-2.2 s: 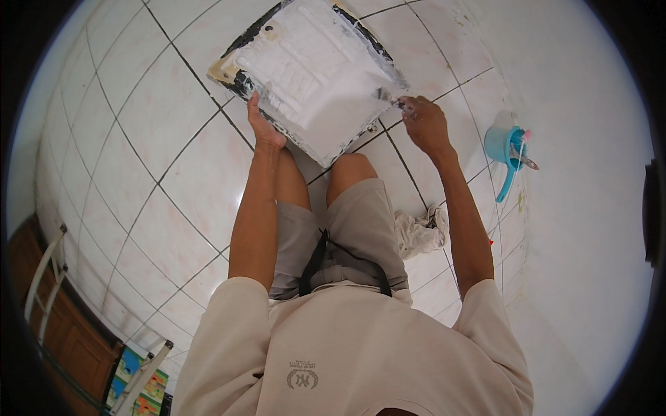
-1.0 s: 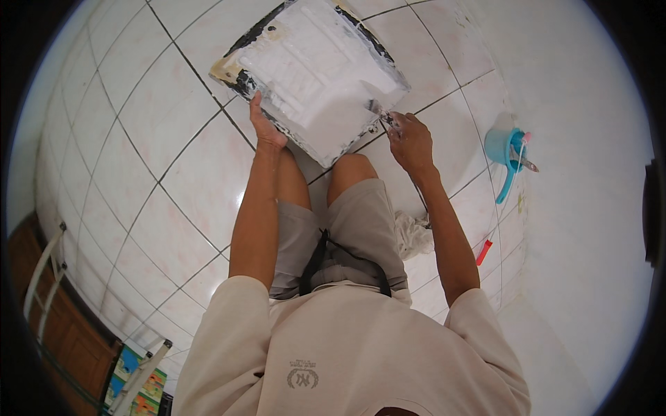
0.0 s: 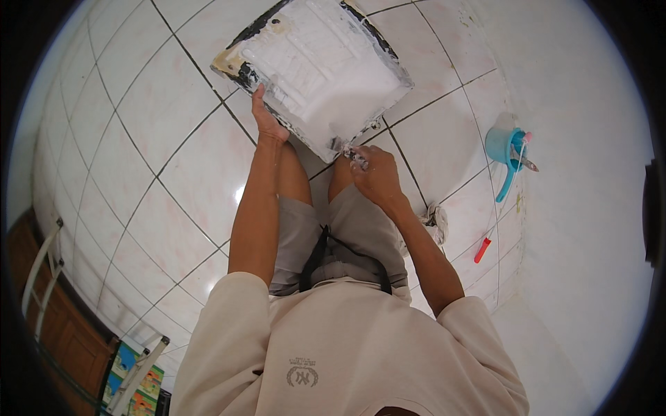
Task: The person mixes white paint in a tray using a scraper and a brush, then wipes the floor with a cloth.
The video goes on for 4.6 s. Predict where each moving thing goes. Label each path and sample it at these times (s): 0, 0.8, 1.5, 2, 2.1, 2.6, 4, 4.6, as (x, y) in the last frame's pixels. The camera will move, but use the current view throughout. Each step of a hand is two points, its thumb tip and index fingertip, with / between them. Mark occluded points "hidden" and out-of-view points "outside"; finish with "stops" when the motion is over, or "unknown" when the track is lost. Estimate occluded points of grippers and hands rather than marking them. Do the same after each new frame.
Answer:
paint-stained scraper: (346, 150) (366, 128) (403, 110) (397, 103) (406, 97) (398, 93) (399, 63) (398, 74)
right hand: (356, 163)/(358, 149) (379, 143)/(379, 127) (406, 127)/(407, 114) (413, 118)/(411, 103) (416, 114)/(414, 101) (415, 106)/(410, 93) (408, 78)/(402, 60) (412, 85)/(406, 73)

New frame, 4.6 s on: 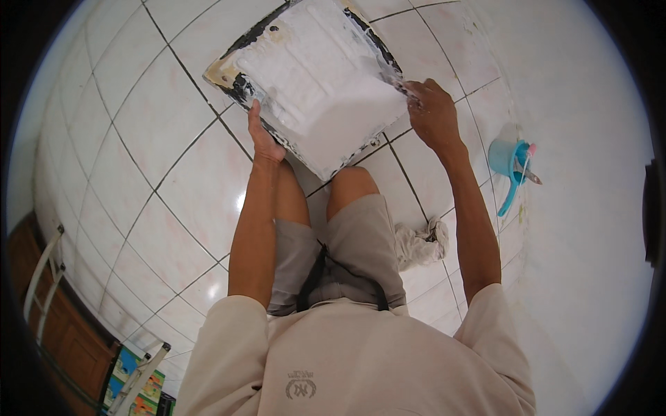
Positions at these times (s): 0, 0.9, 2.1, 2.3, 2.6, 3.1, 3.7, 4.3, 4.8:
paint-stained scraper: (400, 87) (412, 115) (353, 159) (346, 161) (342, 162) (362, 149) (395, 121) (392, 124) (409, 117)
right hand: (414, 100)/(408, 86) (420, 130)/(419, 115) (365, 172)/(363, 157) (365, 173)/(360, 156) (363, 173)/(358, 157) (378, 163)/(372, 150) (404, 140)/(404, 126) (406, 140)/(406, 126) (416, 132)/(416, 118)

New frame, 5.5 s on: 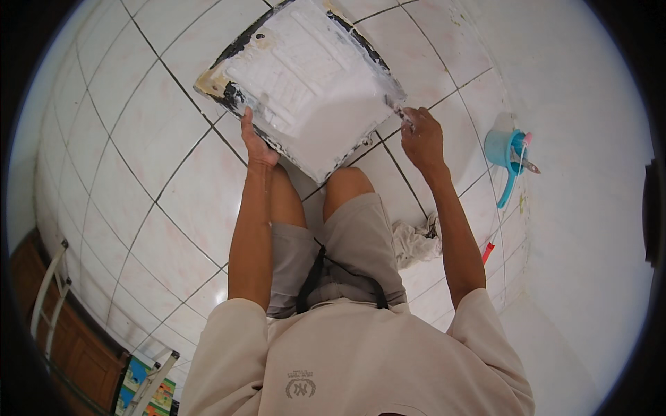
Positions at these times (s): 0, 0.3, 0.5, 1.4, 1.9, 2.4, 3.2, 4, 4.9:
black paint tray coated in white paint: (302, 90) (303, 89) (298, 91) (299, 91) (300, 91) (300, 92) (332, 83) stops
paint-stained scraper: (396, 109) (396, 109) (378, 115) (336, 168) (350, 152) (376, 136) (401, 140) (370, 132) (338, 153)
left hand: (245, 109)/(260, 98) (245, 108)/(260, 96) (243, 110)/(260, 97) (245, 106)/(266, 93) (247, 106)/(266, 93) (244, 107)/(261, 96) (275, 79)/(293, 74) (375, 155)/(374, 157) (333, 169)/(333, 180)
right hand: (405, 124)/(403, 111) (402, 124)/(401, 109) (395, 129)/(393, 116) (346, 180)/(346, 166) (364, 170)/(363, 154) (397, 161)/(397, 144) (407, 163)/(412, 151) (374, 159)/(381, 149) (522, 155)/(523, 157)

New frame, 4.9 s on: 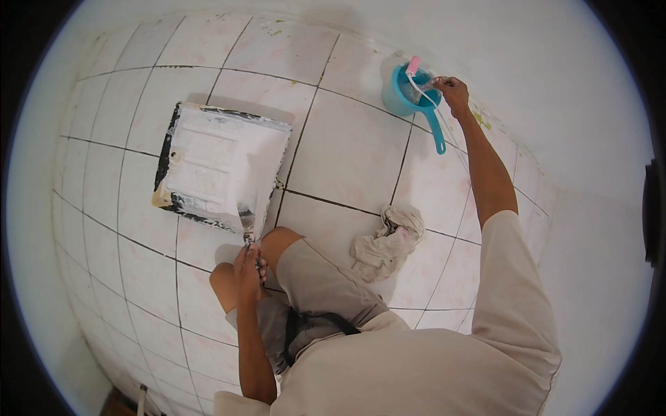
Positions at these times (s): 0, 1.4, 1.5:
paint-stained scraper: (249, 232) (233, 246) (232, 247)
paintbrush: (428, 86) (448, 81) (447, 81)
left hand: (252, 246)/(259, 253) (236, 263)/(247, 267) (236, 263)/(247, 267)
right hand: (433, 81)/(438, 80) (454, 71)/(458, 75) (453, 71)/(458, 75)

